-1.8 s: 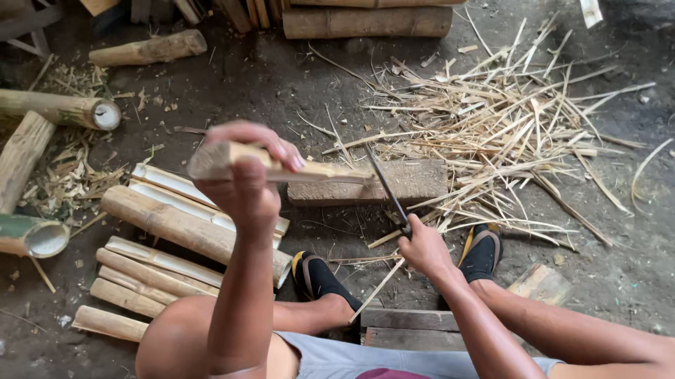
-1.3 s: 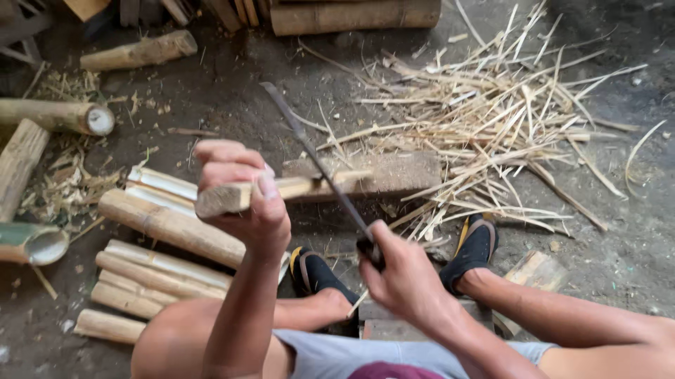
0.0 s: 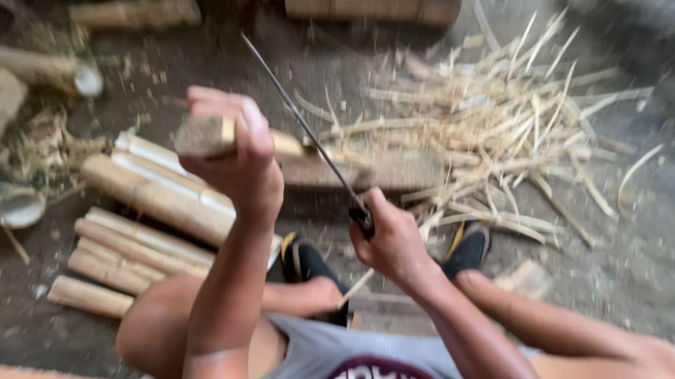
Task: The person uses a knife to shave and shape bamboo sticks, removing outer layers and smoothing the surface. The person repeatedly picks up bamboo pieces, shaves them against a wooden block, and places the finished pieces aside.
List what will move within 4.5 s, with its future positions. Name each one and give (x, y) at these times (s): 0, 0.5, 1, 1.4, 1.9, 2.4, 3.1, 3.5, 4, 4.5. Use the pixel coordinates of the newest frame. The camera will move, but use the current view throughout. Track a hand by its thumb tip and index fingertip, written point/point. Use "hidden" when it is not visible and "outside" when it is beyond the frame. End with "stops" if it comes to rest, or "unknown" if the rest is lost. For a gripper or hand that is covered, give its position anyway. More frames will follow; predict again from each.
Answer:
long knife with dark handle: (322, 153) (377, 192) (355, 169) (383, 186) (385, 184) (383, 188) (352, 189) (375, 192) (336, 165) (354, 177)
narrow split bamboo slat: (276, 142) (273, 173) (274, 158) (272, 162) (265, 158) (260, 167) (255, 154) (253, 154) (283, 151) (270, 137)
left hand: (255, 135)/(246, 142) (236, 142)/(241, 155) (217, 129)/(228, 146) (208, 127)/(224, 147) (185, 120)/(205, 144) (180, 119)/(210, 149) (181, 112)/(200, 140) (179, 111)/(198, 117) (276, 147)/(255, 132) (238, 110)/(228, 105)
right hand: (364, 234)/(371, 220) (387, 233)/(395, 221) (368, 223)/(376, 212) (385, 214)/(392, 201) (392, 217)/(397, 206) (387, 220)/(394, 208) (364, 229)/(372, 221) (386, 229)/(396, 222) (350, 222)/(359, 215) (362, 208)/(370, 196)

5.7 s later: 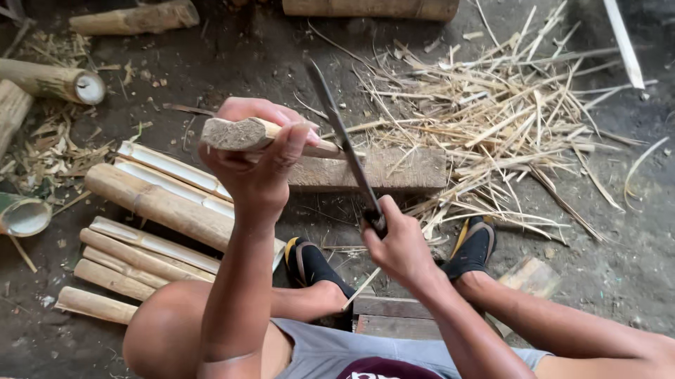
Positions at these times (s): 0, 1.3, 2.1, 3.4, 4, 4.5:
long knife with dark handle: (350, 156) (380, 182) (377, 185) (384, 183) (375, 167) (369, 165)
narrow split bamboo slat: (295, 141) (281, 138) (279, 142) (280, 114) (285, 99) (130, 195)
left hand: (299, 131)/(284, 127) (243, 88)/(245, 111) (228, 81)/(231, 104) (226, 43)/(239, 74) (344, 143)/(337, 143) (161, 205)/(159, 209)
right hand: (371, 239)/(379, 231) (390, 230)/(397, 218) (380, 220)/(391, 203) (387, 222)/(395, 213) (377, 204)/(387, 188) (214, 239)/(214, 230)

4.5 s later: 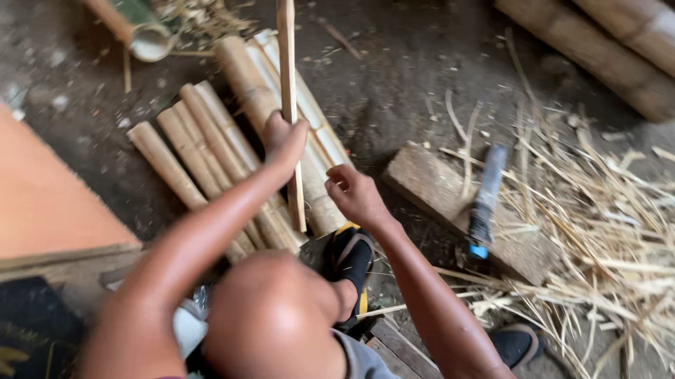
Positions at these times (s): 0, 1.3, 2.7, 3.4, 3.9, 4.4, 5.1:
long knife with dark handle: (486, 200) (486, 200) (522, 208) (557, 181) (485, 214) (481, 187) (486, 180)
narrow split bamboo slat: (289, 100) (206, 162) stops
wide split bamboo piece: (295, 124) (295, 124) (540, 86) (493, 142) (481, 166) (462, 185) (468, 167)
thick tan bamboo tube: (269, 121) (270, 120) (408, 210) stops
left hand: (302, 122)/(296, 123) (302, 164)/(293, 146) (563, 163)/(547, 142) (565, 159)/(551, 130) (539, 168)/(541, 116) (515, 223)/(507, 178) (534, 201)/(521, 159)
right hand: (330, 183)/(331, 174) (334, 186)/(341, 176) (497, 257)/(519, 251) (489, 260)/(509, 268) (468, 276)/(484, 271) (468, 282)/(487, 282) (469, 268)/(489, 265)

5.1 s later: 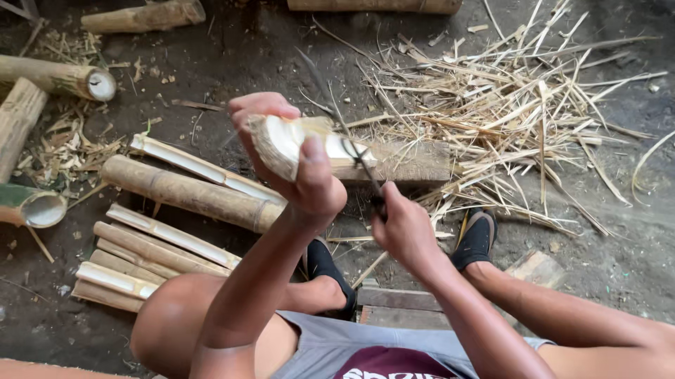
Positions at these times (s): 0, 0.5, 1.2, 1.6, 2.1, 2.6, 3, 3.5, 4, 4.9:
long knife with dark handle: (353, 147) (360, 170) (368, 180) (367, 166) (326, 147) (360, 155) (363, 152) (362, 144) (377, 171) (388, 174)
wide split bamboo piece: (311, 147) (303, 140) (283, 124) (290, 132) (314, 161) (313, 145) (309, 143) (304, 130) stops
left hand: (311, 142)/(286, 120) (279, 118)/(262, 99) (244, 98)/(233, 82) (244, 106)/(249, 100) (291, 154)/(279, 129) (297, 147)/(281, 125) (287, 138)/(271, 113) (272, 117)/(264, 99) (250, 99)/(251, 90) (249, 85)/(289, 67)
right hand: (378, 219)/(388, 207) (371, 208)/(381, 199) (381, 218)/(388, 207) (388, 218)/(393, 209) (364, 209)/(374, 196) (373, 208)/(384, 195) (377, 213)/(385, 201) (374, 203)/(381, 193) (387, 201)/(394, 191) (400, 216)/(405, 202)

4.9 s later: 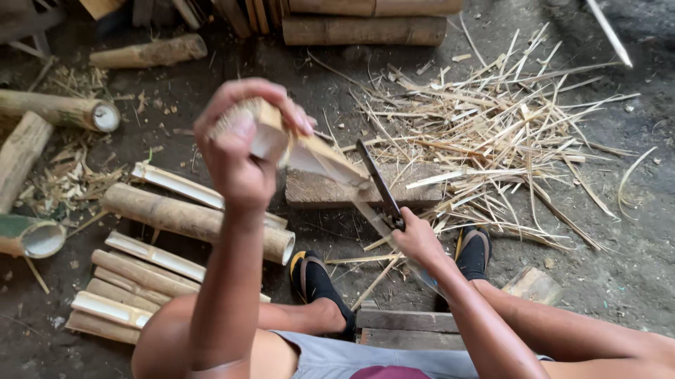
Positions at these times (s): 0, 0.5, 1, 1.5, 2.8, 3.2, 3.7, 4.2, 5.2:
long knife with dark handle: (382, 189) (350, 175) (365, 158) (349, 170) (367, 177) (369, 177) (369, 186) (388, 192) (381, 203)
wide split bamboo piece: (295, 151) (298, 194) (310, 188) (307, 192) (304, 189) (295, 182) (294, 187) (292, 183) (271, 179)
left hand: (249, 115)/(285, 96) (299, 176)/(309, 186) (317, 173)/(320, 171) (307, 164)/(317, 171) (288, 166)/(302, 172) (270, 162)/(283, 169) (258, 156)/(275, 161) (235, 154)/(259, 170) (199, 145)/(226, 159)
right hand: (395, 230)/(399, 216) (378, 253)/(383, 247) (383, 234)/(388, 220) (380, 245)/(396, 236) (387, 244)/(397, 235) (387, 246)/(395, 236) (384, 236)/(392, 227) (398, 230)/(404, 213) (391, 241)/(388, 208)

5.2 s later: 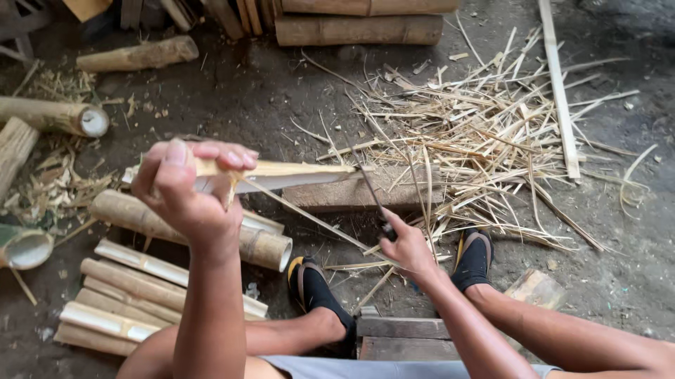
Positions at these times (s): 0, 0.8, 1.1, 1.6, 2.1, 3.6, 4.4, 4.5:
long knife with dark handle: (373, 198) (353, 185) (386, 185) (357, 170) (346, 180) (352, 183) (378, 183) (389, 186)
wide split bamboo piece: (253, 177) (247, 159) (255, 158) (254, 158) (247, 157) (255, 156) (241, 135) (254, 143)
left hand: (176, 143)/(206, 157) (142, 132)/(183, 148) (154, 130)/(190, 143) (178, 135)/(210, 152) (153, 135)/(194, 149) (158, 116)/(196, 132) (115, 84)/(157, 100) (119, 85)/(167, 102)
right hand: (383, 236)/(380, 203) (365, 227)/(360, 191) (389, 215)/(391, 193) (370, 231)/(364, 194) (358, 226)/(352, 185) (361, 230)/(361, 188) (381, 232)/(386, 206) (392, 229)/(398, 207)

